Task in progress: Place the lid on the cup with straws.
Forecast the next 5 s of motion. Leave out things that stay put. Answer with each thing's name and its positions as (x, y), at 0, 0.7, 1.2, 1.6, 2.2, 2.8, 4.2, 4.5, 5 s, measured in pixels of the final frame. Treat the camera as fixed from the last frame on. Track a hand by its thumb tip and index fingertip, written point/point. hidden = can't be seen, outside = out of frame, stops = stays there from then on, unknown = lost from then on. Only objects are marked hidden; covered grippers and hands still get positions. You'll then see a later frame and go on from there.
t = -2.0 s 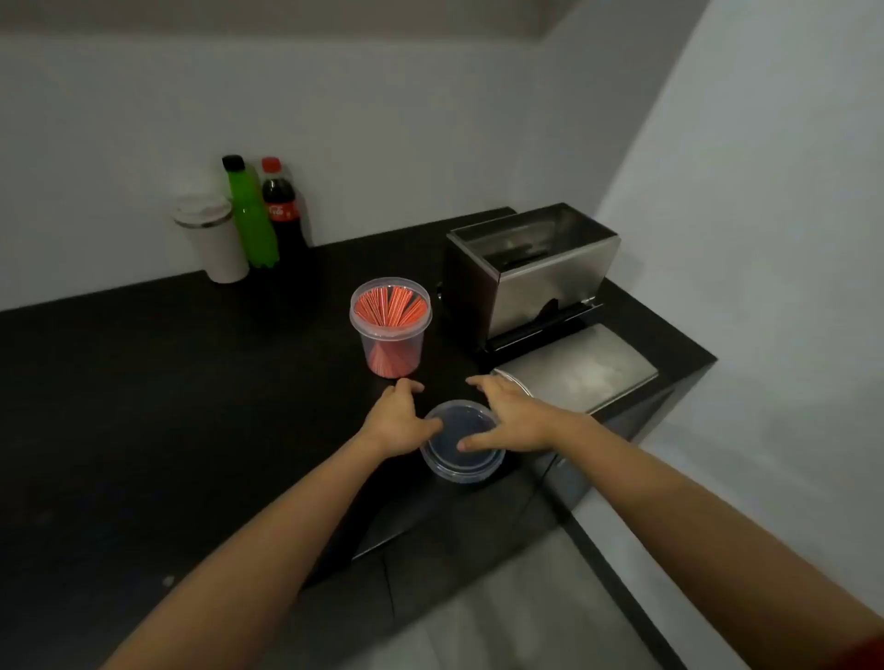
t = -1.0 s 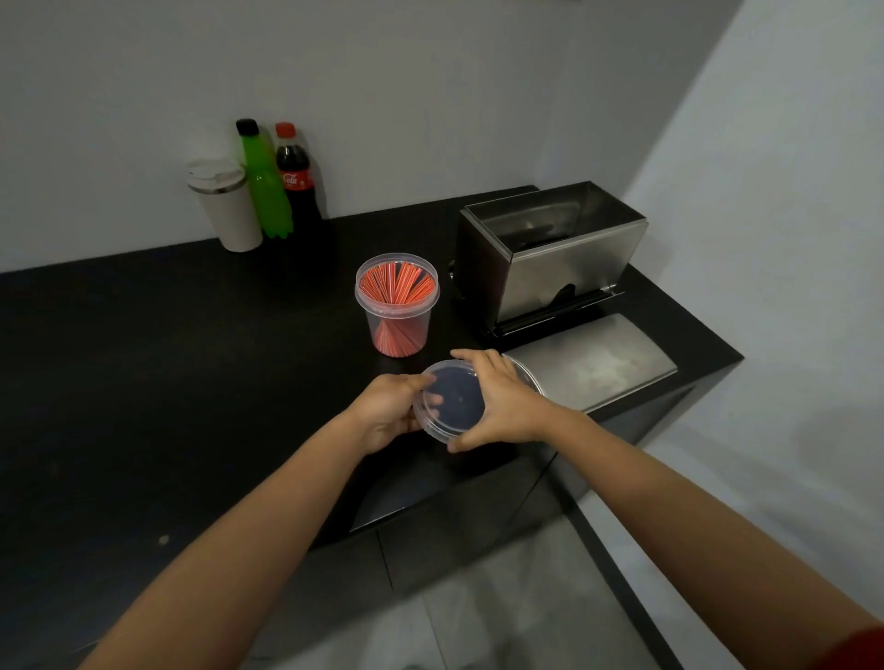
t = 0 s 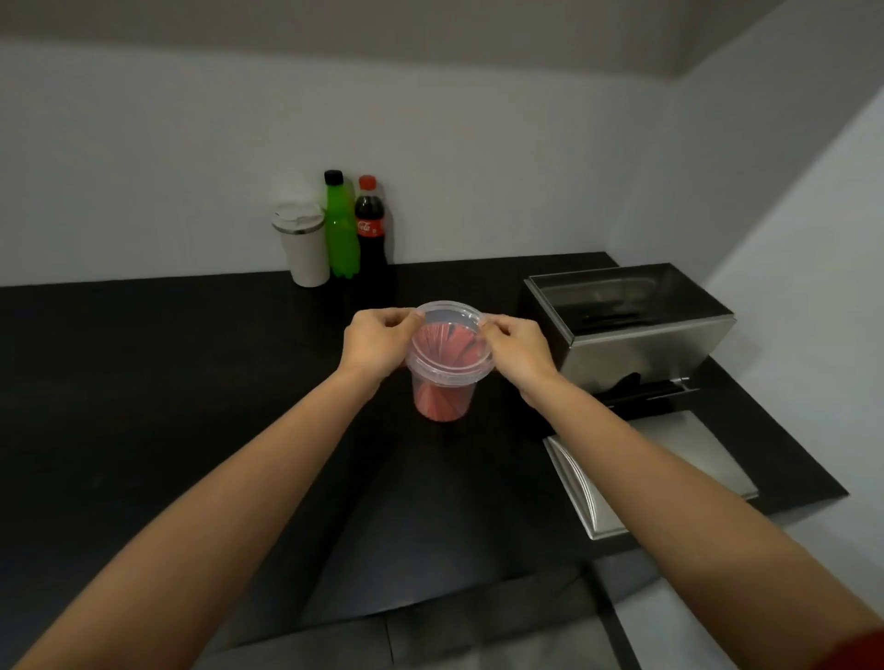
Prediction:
left hand: (417, 308)/(416, 305) (416, 313)/(416, 310) (423, 319)/(417, 300) (420, 322)/(417, 298) (417, 327)/(420, 304) (423, 317)/(425, 308) (450, 346)/(422, 339) (443, 340)/(425, 335) (422, 322)/(429, 337)
right hand: (482, 319)/(476, 309) (474, 312)/(469, 307) (461, 318)/(462, 304) (445, 320)/(451, 301) (449, 321)/(446, 297) (470, 312)/(474, 300) (479, 310)/(481, 338) (479, 312)/(480, 336) (456, 305)/(464, 337)

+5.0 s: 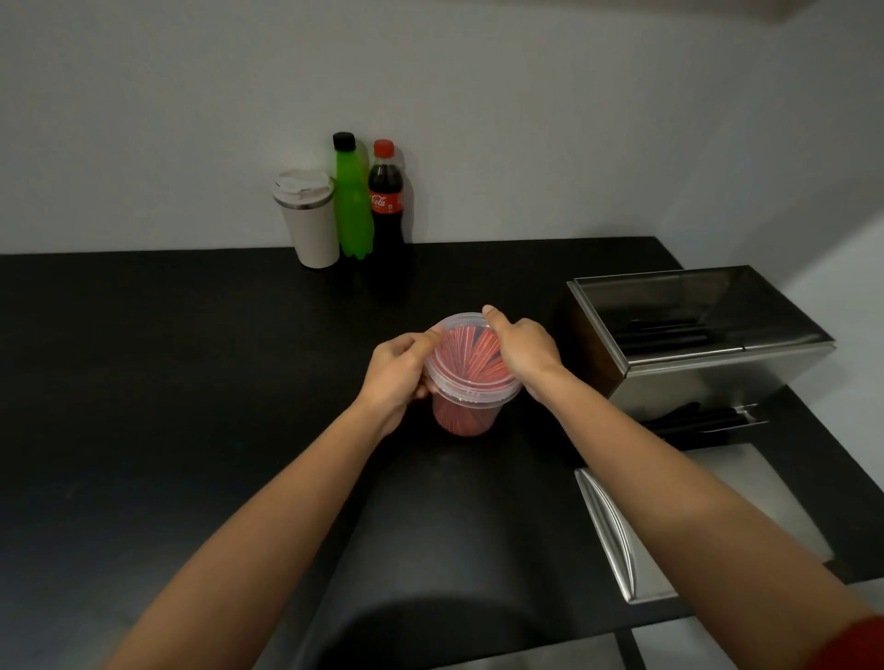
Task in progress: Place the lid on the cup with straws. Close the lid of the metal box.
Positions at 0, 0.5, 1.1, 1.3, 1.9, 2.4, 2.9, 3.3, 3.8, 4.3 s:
curved stainless steel lid: (716, 506) (716, 506) (716, 506) (716, 506) (716, 506) (716, 506) (699, 522) (689, 515) (693, 514) (696, 512)
left hand: (441, 331)/(449, 347) (439, 331)/(447, 348) (436, 322)/(419, 308) (453, 333)/(432, 296) (586, 403)/(567, 338) (705, 534)/(676, 453) (669, 531)/(630, 454) (670, 552)/(617, 477) (671, 547)/(615, 481) (678, 559)/(612, 480)
right hand: (482, 307)/(490, 346) (487, 306)/(491, 344) (484, 314)/(499, 303) (487, 319)/(504, 304) (595, 364)/(608, 346) (761, 489)/(767, 464) (752, 491)/(759, 459) (761, 502)/(781, 484) (780, 482)/(779, 497) (790, 474)/(785, 490)

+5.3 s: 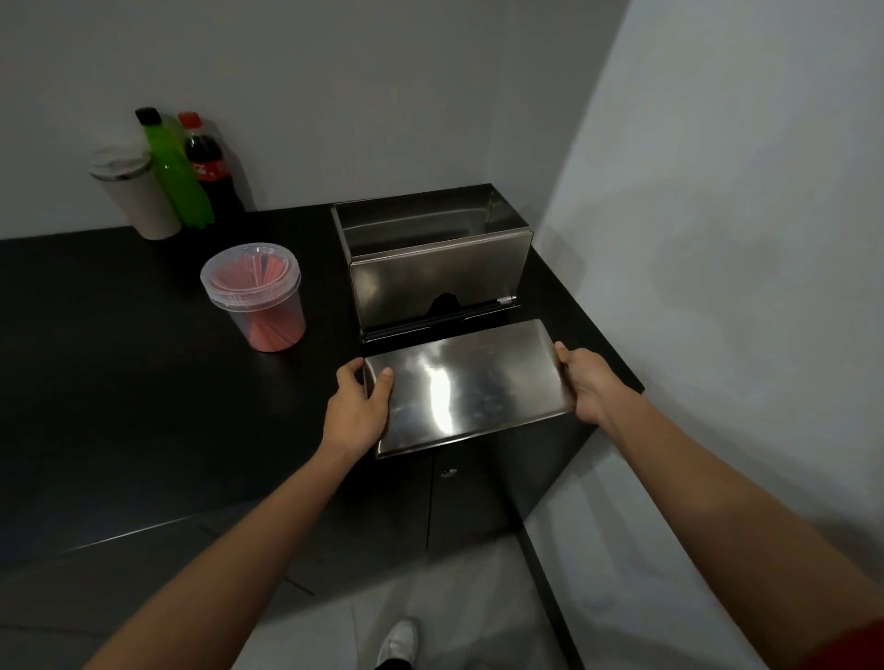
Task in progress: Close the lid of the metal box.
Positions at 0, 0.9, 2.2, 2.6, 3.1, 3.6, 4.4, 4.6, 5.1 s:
curved stainless steel lid: (468, 385) (465, 266) (432, 223) (433, 224) (430, 225) (429, 225) (429, 228) (430, 228) (415, 223)
left hand: (388, 368)/(359, 359) (373, 242)/(333, 232) (354, 190)/(349, 223) (356, 191)/(350, 224) (351, 193)/(335, 227) (351, 194)/(339, 225) (352, 192)/(330, 188) stops
right hand: (553, 345)/(541, 357) (544, 211)/(556, 228) (491, 184)/(502, 189) (493, 185)/(505, 188) (493, 185)/(503, 189) (491, 184)/(501, 188) (493, 185)/(499, 190) (494, 186)/(500, 188) (461, 189)/(467, 178)

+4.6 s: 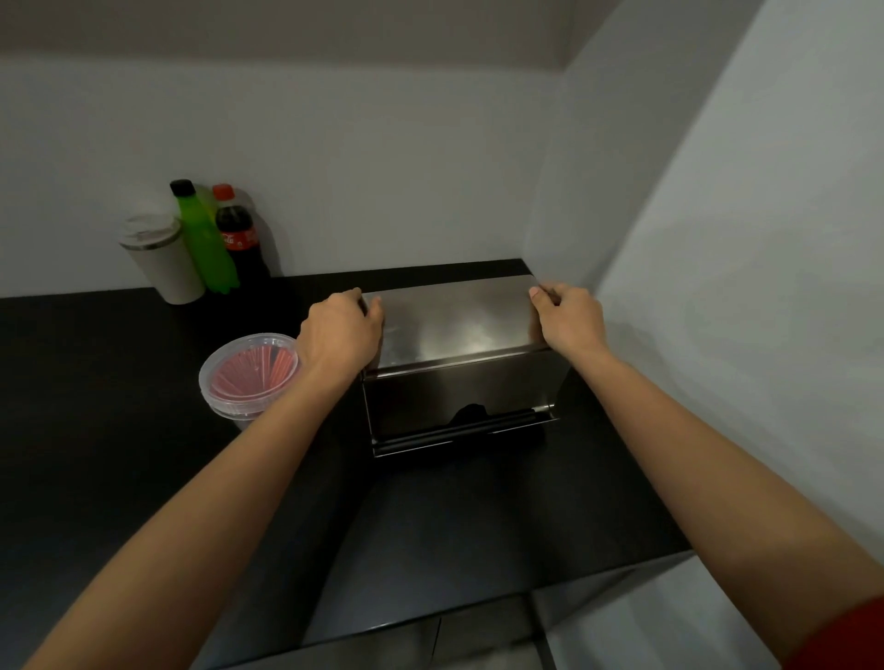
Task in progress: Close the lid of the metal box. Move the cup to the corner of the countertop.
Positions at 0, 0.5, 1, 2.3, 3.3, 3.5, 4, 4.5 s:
clear round plastic lid: (250, 370) (250, 370) (250, 370) (258, 344) (286, 261) (295, 247) (298, 237) (301, 235)
clear plastic cup with red straws: (256, 401) (256, 401) (256, 401) (261, 385) (291, 294) (297, 278) (302, 268) (306, 265)
left hand: (373, 290)/(355, 280) (372, 302)/(352, 280) (307, 375)/(273, 339) (271, 390)/(233, 340) (297, 291)/(266, 261) (304, 275)/(274, 246) (306, 262)/(277, 238) (309, 261)/(281, 236)
right hand: (535, 286)/(542, 283) (497, 294)/(505, 277) (389, 365)/(391, 340) (277, 344)/(309, 319) (297, 271)/(299, 272) (302, 254)/(309, 255) (302, 242)/(325, 248) (311, 241)/(331, 248)

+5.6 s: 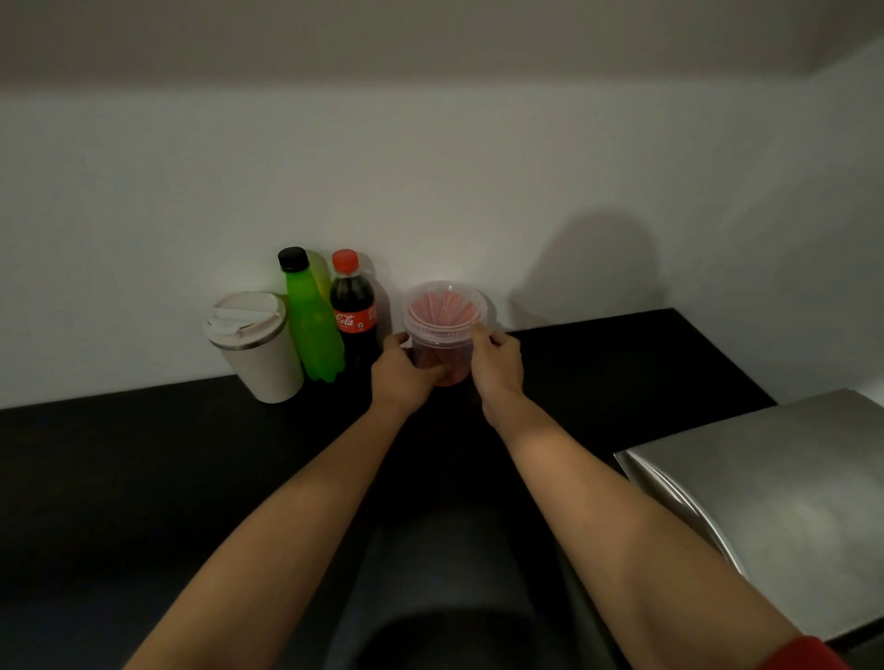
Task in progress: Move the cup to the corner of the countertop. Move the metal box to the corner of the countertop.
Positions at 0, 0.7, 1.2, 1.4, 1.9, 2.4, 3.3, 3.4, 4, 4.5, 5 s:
curved stainless steel lid: (785, 504) (785, 504) (785, 504) (785, 504) (785, 504) (802, 496) (696, 397) (682, 383) (667, 355) (642, 348) (634, 343)
stainless steel dispenser box: (684, 546) (684, 546) (684, 546) (684, 546) (684, 546) (705, 521) (642, 445) (632, 434) (619, 407) (599, 399) (594, 394)
left hand: (448, 368)/(404, 333) (505, 414)/(466, 373) (649, 483)/(600, 431) (715, 510)/(643, 451) (794, 567)/(638, 485) outside/(650, 497) (704, 491)/(581, 380) (685, 469)/(576, 366) (665, 430)/(549, 345) (640, 503)/(547, 411) (627, 493)/(548, 411)
right hand: (474, 325)/(491, 333) (501, 333)/(528, 316) (697, 377)/(707, 339) (807, 417)/(801, 376) outside outside (827, 380)/(794, 366) (813, 366)/(769, 359) (789, 360)/(746, 328) (723, 477)/(715, 406) (711, 475)/(713, 407)

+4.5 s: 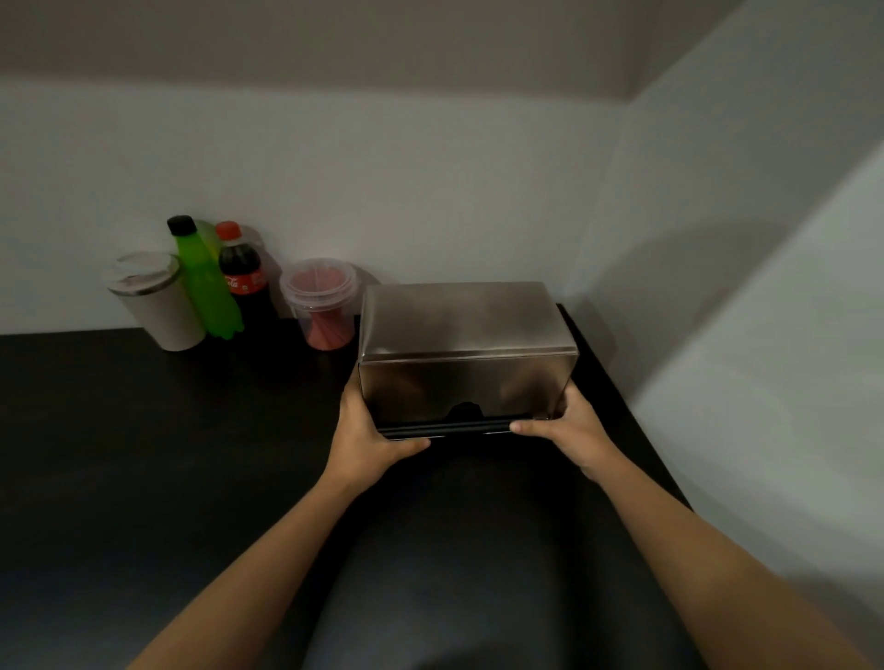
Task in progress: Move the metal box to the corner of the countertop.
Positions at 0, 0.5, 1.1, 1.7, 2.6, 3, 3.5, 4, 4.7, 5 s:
curved stainless steel lid: (466, 321) (465, 317) (457, 287) (450, 267) stops
stainless steel dispenser box: (466, 374) (465, 369) (458, 338) (451, 314) stops
left hand: (428, 443)/(370, 364) (424, 436)/(374, 365) (415, 397)/(370, 338) (410, 370)/(373, 321) (413, 370)/(376, 323) (412, 369)/(377, 322) (413, 366)/(373, 317) (409, 364)/(373, 319) (331, 352)/(309, 327) (296, 319)/(279, 311)
right hand: (507, 429)/(533, 378) (508, 431)/(532, 379) (497, 392)/(519, 347) (487, 364)/(515, 324) (488, 361)/(518, 323) (489, 362)/(518, 323) (490, 361)/(516, 323) (490, 360)/(520, 327) (412, 364)/(439, 348) (336, 345)/(356, 342)

